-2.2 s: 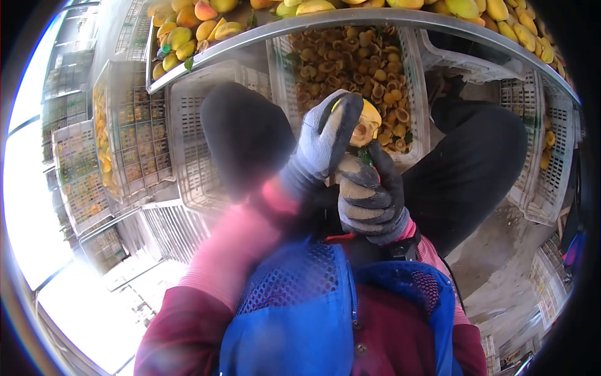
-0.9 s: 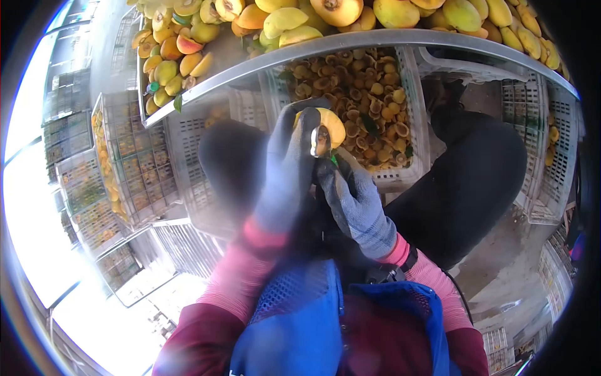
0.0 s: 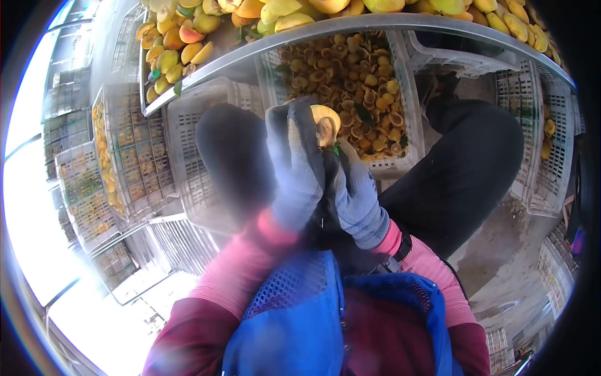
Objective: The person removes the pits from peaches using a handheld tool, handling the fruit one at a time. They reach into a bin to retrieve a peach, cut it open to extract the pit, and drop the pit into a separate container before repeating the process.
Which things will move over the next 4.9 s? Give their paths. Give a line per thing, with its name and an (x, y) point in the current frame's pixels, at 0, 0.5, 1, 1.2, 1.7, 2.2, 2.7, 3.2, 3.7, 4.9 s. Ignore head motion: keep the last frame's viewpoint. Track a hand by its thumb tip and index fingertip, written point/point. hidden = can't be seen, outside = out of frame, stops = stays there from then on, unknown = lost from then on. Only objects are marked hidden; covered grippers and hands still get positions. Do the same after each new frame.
red-handled pitting tool: (337, 153) (334, 182) (326, 186) (324, 193) (333, 170) (329, 150) (308, 144) (324, 161) (326, 180) (337, 132)
yellow peach half: (323, 124) (323, 138) (310, 148) (312, 158) (184, 132) hidden hidden hidden hidden hidden
yellow peach half: (189, 53) (189, 53) (189, 53) (189, 53) (189, 53) (189, 53) (291, 127) (313, 133) (327, 143) hidden
left hand: (317, 130)/(306, 99) (321, 122)/(329, 111) (311, 142)/(320, 126) (313, 145)/(326, 138) (184, 121)/(180, 111) (191, 31)/(182, 30) (296, 127)/(275, 103) (294, 120)/(304, 113) (314, 125)/(329, 125) (194, 43)/(198, 40)
right hand: (330, 170)/(337, 141) (341, 159)/(320, 192) (331, 161)/(324, 194) (324, 169)/(333, 203) (338, 152)/(332, 180) (328, 133)/(310, 148) (297, 159)/(298, 142) (315, 176)/(320, 156) (329, 156)/(324, 191) (336, 116)/(327, 138)

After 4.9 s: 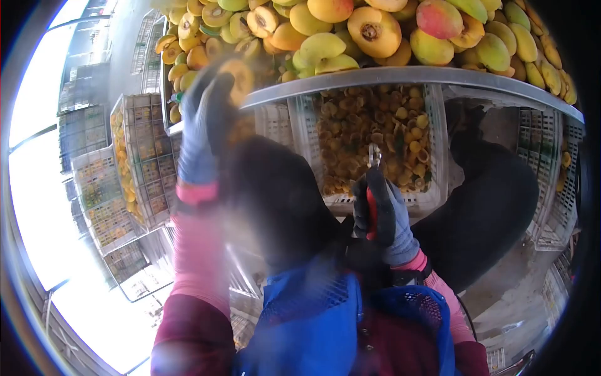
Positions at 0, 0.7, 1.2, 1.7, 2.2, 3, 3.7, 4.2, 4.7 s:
red-handled pitting tool: (372, 188) (364, 221) (363, 221) (364, 226) (366, 254) (365, 215) (370, 193) (354, 222) (361, 227)
yellow peach half: (235, 81) (350, 203) (349, 208) (356, 206) (356, 219) hidden hidden hidden hidden
yellow peach half: hidden (239, 83) (239, 83) (239, 83) (239, 83) (239, 83) (335, 193) (342, 203) (354, 203)
peach pit with flesh: hidden hidden hidden hidden hidden hidden (334, 191) (341, 209) (352, 208)
left hand: (226, 81)/(228, 72) (349, 193)/(345, 175) (344, 191)/(352, 174) (336, 193)/(353, 182) (362, 213)/(361, 194) (210, 121)/(195, 116) (350, 219)/(342, 153) (321, 193)/(334, 175) (341, 190)/(347, 178)
right hand: (374, 174)/(361, 192) (354, 232)/(353, 212) (355, 233)/(355, 208) (351, 239)/(357, 219) (370, 236)/(351, 263) (370, 192)/(356, 217) (359, 204)/(350, 184) (351, 233)/(359, 220) (353, 240)/(357, 221)

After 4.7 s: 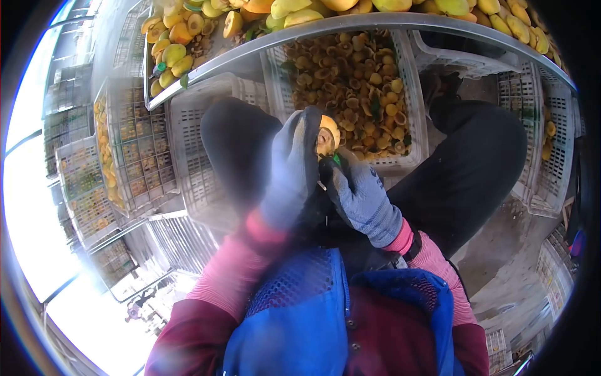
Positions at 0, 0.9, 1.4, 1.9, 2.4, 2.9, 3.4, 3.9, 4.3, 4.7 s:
red-handled pitting tool: (336, 160) (337, 172) (355, 160) (338, 157) (348, 119) (331, 134) (335, 153) (334, 161) (339, 180) (338, 169)
yellow peach half: (326, 135) (334, 135) (299, 139) hidden hidden hidden hidden hidden hidden hidden
yellow peach half: (233, 23) (233, 23) (233, 23) (233, 23) (306, 94) (301, 123) (318, 128) (324, 136) (334, 144) (235, 138)
peach pit with flesh: (325, 141) (331, 141) (360, 136) hidden hidden hidden hidden hidden hidden hidden
peach pit with flesh: hidden hidden hidden hidden hidden (298, 127) (320, 135) (325, 142) (331, 152) (367, 117)
left hand: (311, 120)/(317, 112) (321, 112)/(335, 118) (324, 156)/(279, 113) (207, 46)/(197, 46) (301, 110)/(309, 60) (292, 122)/(285, 99) (304, 124)/(294, 99) (316, 148)/(314, 114) (332, 149)/(336, 129) (246, 142)/(214, 126)
right hand: (329, 173)/(331, 156) (338, 158)/(320, 179) (366, 142)/(357, 178) (340, 133)/(329, 160) (347, 104)/(333, 120) (321, 158)/(328, 130) (329, 166)/(339, 157) (326, 180)/(324, 160) (342, 159)/(337, 192) (345, 149)/(343, 178)

